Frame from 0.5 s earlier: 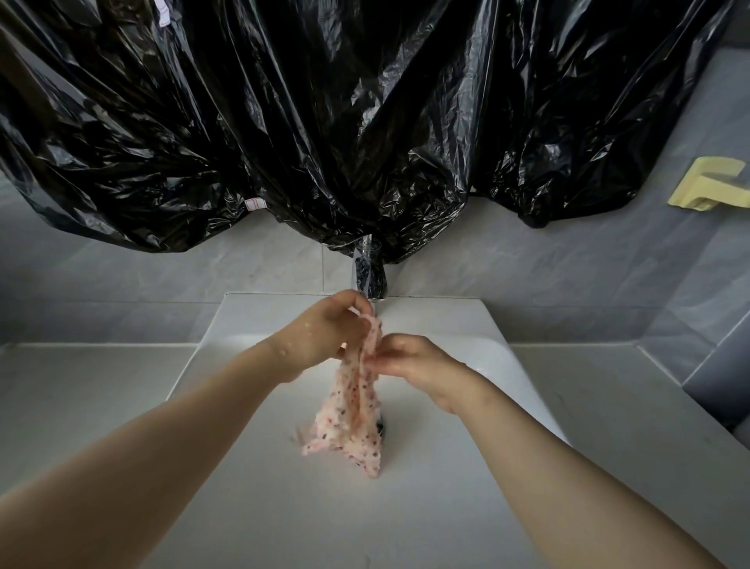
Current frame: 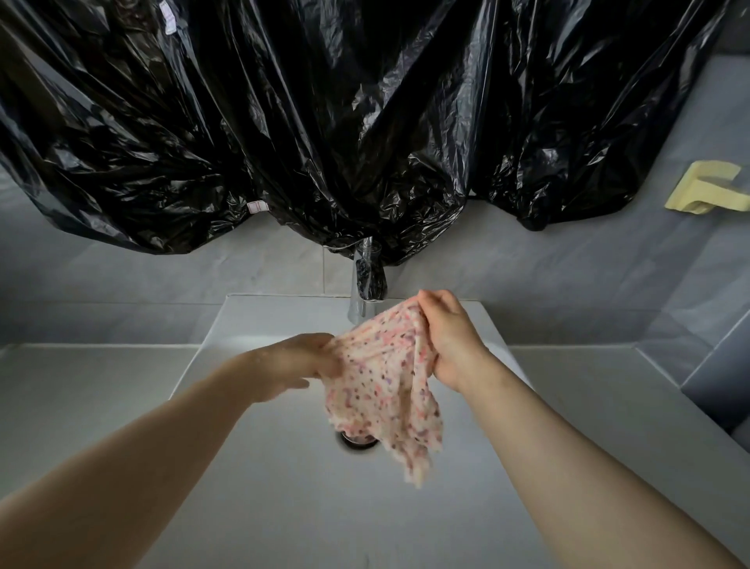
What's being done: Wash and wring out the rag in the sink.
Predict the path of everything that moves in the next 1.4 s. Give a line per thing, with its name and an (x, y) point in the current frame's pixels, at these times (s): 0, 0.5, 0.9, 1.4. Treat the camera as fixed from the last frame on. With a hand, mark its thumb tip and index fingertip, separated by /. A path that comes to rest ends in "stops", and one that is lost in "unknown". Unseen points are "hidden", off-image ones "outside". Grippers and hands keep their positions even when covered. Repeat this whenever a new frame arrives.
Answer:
pink speckled rag: (384, 381) (373, 407) (377, 397) (388, 391)
left hand: (347, 382)/(354, 363) (346, 396)/(357, 357) (336, 366)/(334, 369) (375, 340)/(393, 356)
right hand: (417, 287)/(413, 299) (424, 332)/(423, 333) (399, 385)/(411, 387) (360, 345)/(361, 365)

